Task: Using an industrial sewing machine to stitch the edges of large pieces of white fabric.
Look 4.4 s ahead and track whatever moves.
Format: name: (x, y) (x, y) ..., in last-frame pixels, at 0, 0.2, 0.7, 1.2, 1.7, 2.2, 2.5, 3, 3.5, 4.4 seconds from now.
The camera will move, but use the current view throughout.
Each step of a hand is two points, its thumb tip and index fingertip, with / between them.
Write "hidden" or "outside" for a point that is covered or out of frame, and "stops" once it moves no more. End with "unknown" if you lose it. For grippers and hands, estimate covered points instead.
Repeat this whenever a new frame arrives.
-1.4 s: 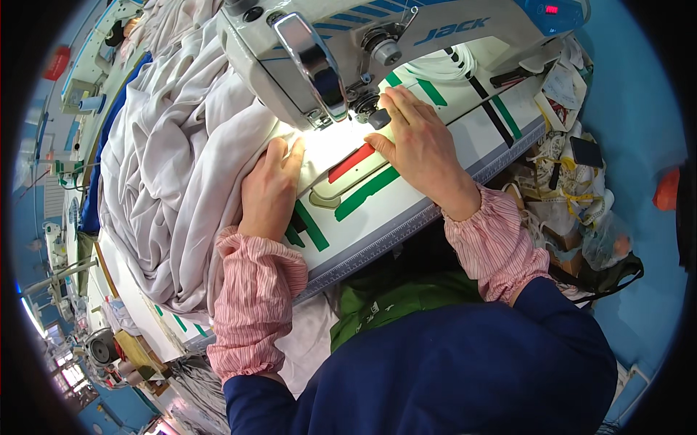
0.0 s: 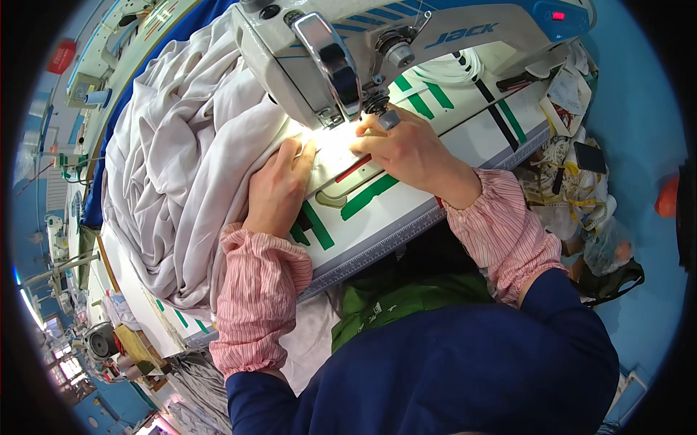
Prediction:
large white fabric: (192, 158) (192, 158) (191, 156) (191, 153) (191, 148) (214, 164) (212, 169) (215, 175) (218, 205) (273, 229)
left hand: (301, 169)/(312, 145) (299, 166)/(309, 143) (292, 154)/(300, 133) (293, 153)/(302, 131) (285, 164)/(298, 145) (335, 196)/(322, 181) (339, 172)/(303, 161) (324, 183)/(303, 159) (294, 274)/(289, 258) (405, 346)/(415, 338)
right hand: (369, 149)/(360, 142) (371, 152)/(357, 145) (375, 140)/(355, 128) (371, 137)/(361, 127) (306, 216)/(297, 207) (407, 242)/(402, 236) (418, 240)/(411, 236) (406, 235)/(399, 230) (399, 227)/(394, 221) (419, 303)/(411, 301)

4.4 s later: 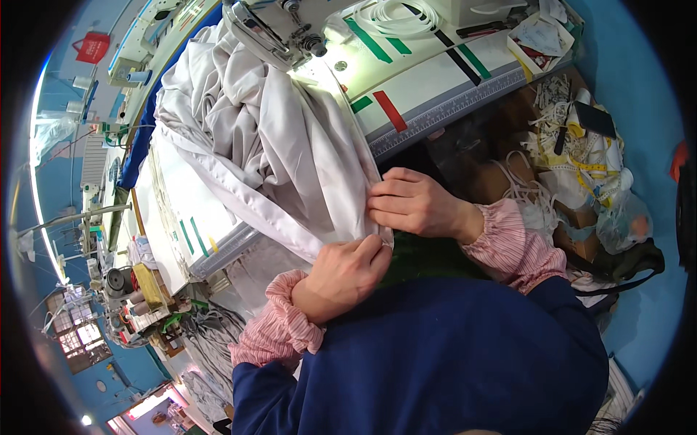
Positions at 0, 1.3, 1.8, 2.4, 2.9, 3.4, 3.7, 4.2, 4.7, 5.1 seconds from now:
large white fabric: (261, 130) (257, 119) (262, 113) (253, 119) (250, 116) (242, 111) (231, 111) (228, 108) stops
left hand: (372, 264)/(381, 254) (339, 116)/(347, 109) (347, 113)/(353, 110) (342, 127)/(333, 99) (337, 117)/(324, 92) (317, 102)/(315, 95) (309, 103)/(312, 95) (300, 116)/(318, 103) (291, 108)/(307, 100) (322, 134)/(330, 112)
right hand: (387, 218)/(378, 212) (398, 216)/(391, 209) (402, 217)/(394, 207) (403, 214)/(395, 206) (397, 197)/(389, 190) (378, 170)/(370, 161) (370, 161)/(361, 152) (363, 140)/(351, 133) (349, 115)/(341, 110) (351, 116)/(343, 110)

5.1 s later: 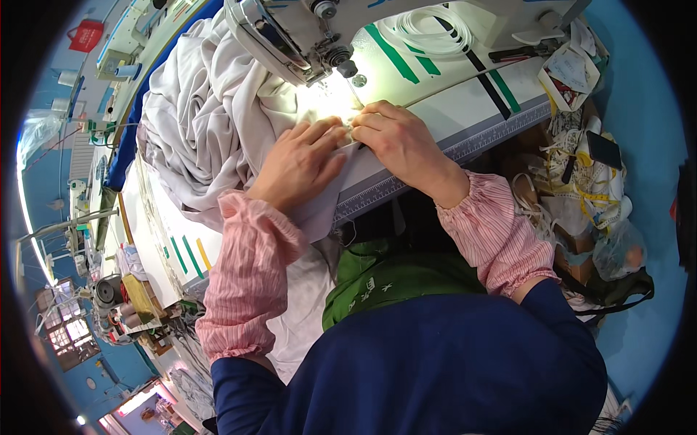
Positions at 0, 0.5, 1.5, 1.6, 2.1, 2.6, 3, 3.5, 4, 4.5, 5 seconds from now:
large white fabric: (223, 122) (225, 123) (226, 126) (227, 126) (228, 116) (225, 115) (224, 114) (217, 116) (218, 114) (218, 112) (211, 114)
left hand: (333, 160)/(343, 135) (358, 173)/(344, 131) (362, 200)/(358, 198) (363, 199)/(359, 197) (350, 162)/(336, 151) (350, 154)/(344, 135) (345, 139)/(341, 121) (323, 114)/(324, 105) (325, 112)/(324, 104) (323, 112)/(324, 101) (337, 120)/(331, 117)
right hand: (367, 142)/(359, 134) (376, 151)/(370, 143) (362, 146)/(358, 139) (369, 169)/(363, 163) (381, 173)/(376, 165) (381, 174)/(375, 165) (376, 157)/(368, 149) (361, 132)/(354, 126) (360, 130)/(354, 122) (361, 129)/(353, 121) (361, 106)/(351, 102)

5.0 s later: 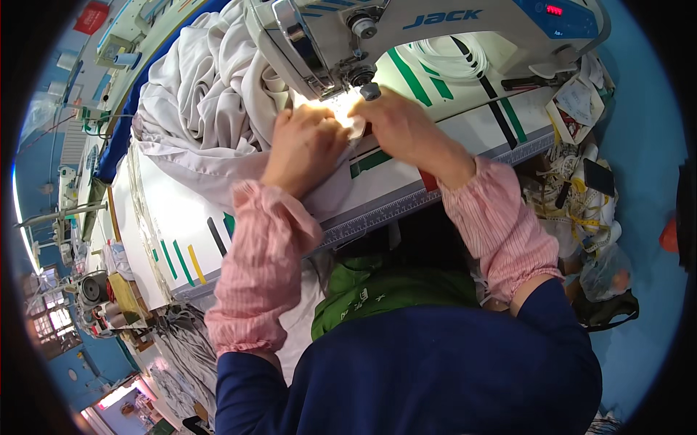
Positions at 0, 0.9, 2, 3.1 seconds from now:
large white fabric: (212, 117) (211, 103) stops
left hand: (345, 135)/(339, 131) (338, 138)/(340, 121) (329, 131)/(329, 114) (332, 138)/(335, 119)
right hand: (371, 122)/(361, 118) (382, 111)/(375, 105) (368, 118)/(358, 105) (367, 95)/(369, 87)

